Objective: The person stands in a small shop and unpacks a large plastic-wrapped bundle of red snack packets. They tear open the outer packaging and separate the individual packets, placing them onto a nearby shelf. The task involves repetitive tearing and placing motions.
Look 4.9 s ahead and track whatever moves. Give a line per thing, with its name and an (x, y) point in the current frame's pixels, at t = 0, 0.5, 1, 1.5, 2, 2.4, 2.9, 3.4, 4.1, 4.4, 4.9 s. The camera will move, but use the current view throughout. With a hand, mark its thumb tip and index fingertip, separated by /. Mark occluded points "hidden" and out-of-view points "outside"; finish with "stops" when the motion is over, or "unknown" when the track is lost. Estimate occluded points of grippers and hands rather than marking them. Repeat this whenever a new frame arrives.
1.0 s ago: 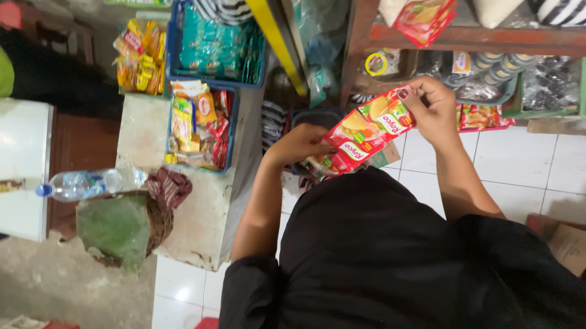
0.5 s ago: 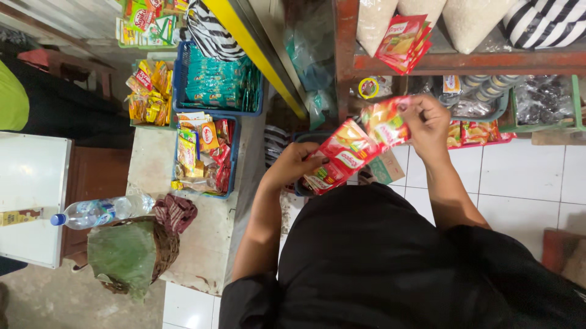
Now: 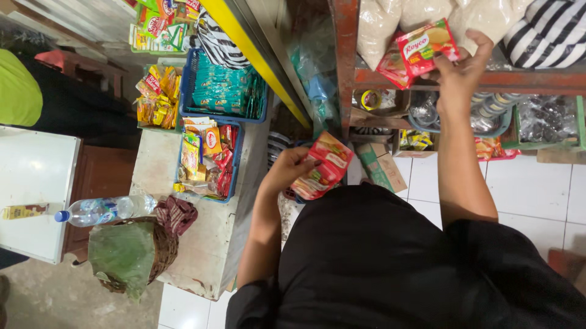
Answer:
strip of red Royco sachets: (322, 166) (330, 168) (347, 175) (339, 185) (346, 176) (343, 169) (322, 162) (328, 169) (336, 165) (344, 163) (333, 178)
red Royco sachet: (427, 48) (415, 45) (413, 55) (413, 55) (413, 55) (413, 55) (413, 55) (413, 55) hidden hidden hidden
red Royco sachet: hidden hidden hidden (376, 177) (390, 158) (390, 153) (436, 69) (435, 57) (410, 51) (412, 67) (412, 67)
left hand: (316, 163)/(318, 161) (324, 167)/(325, 167) (343, 167)/(340, 162) (351, 168)/(349, 161) (345, 173)/(336, 167) (335, 167)/(329, 168) (313, 160)/(315, 158) (320, 168)/(323, 166) (327, 164)/(330, 162) (335, 163)/(335, 162) (338, 165)/(336, 162)
right hand: (440, 58)/(462, 39) (398, 80)/(419, 48) (343, 164)/(331, 138) (360, 162)/(361, 166) (383, 146)/(384, 144) (391, 140)/(392, 137) (448, 65)/(462, 61) (446, 58)/(445, 53) (405, 66)/(413, 49) (378, 103)/(381, 80) (371, 146)/(370, 144)

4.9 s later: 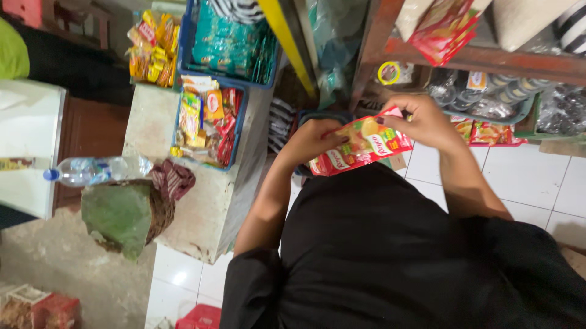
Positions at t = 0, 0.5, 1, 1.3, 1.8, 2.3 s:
strip of red Royco sachets: (339, 154) (350, 169) (342, 171) (346, 165) (345, 156) (316, 142)
red Royco sachet: (385, 135) (382, 165) (383, 165) (392, 156) (401, 140) (459, 59)
left hand: (345, 140)/(342, 136) (361, 157)/(360, 152) (359, 147)/(360, 148) (354, 152)/(348, 147) (342, 144)/(337, 144) (302, 136)/(305, 136)
right hand: (382, 122)/(382, 119) (370, 155)/(373, 150) (370, 151)/(371, 147) (383, 149)/(383, 144) (401, 125)/(398, 122) (483, 50)/(486, 41)

